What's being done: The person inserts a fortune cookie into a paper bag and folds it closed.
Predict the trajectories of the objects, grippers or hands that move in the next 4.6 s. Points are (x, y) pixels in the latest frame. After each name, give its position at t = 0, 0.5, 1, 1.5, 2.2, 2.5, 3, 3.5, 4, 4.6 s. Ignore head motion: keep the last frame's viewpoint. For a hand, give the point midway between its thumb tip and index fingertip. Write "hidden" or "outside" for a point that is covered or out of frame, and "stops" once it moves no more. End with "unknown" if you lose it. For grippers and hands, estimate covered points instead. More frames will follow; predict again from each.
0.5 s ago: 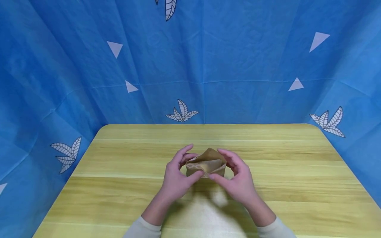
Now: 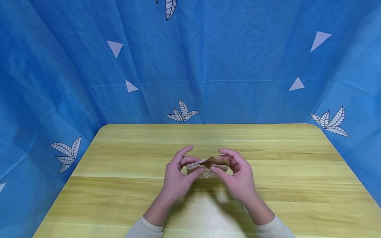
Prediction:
patterned brown paper bag: (207, 168) (206, 169) (205, 169) (206, 172) (207, 173) (207, 174) (207, 174) (207, 174) (207, 176) (208, 179)
left hand: (200, 156) (198, 155) (198, 157) (199, 156) (199, 159) (202, 160) (200, 159) (201, 160) (201, 162) (202, 164)
right hand: (216, 159) (216, 159) (215, 159) (216, 159) (217, 158) (217, 159) (219, 160) (218, 160) (218, 163) (219, 167)

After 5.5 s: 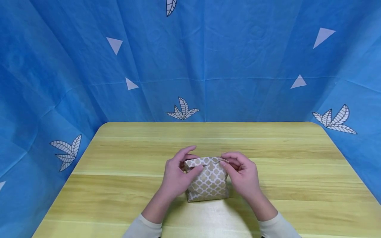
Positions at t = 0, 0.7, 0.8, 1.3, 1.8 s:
patterned brown paper bag: (207, 179) (207, 180) (207, 181) (204, 185) (204, 186)

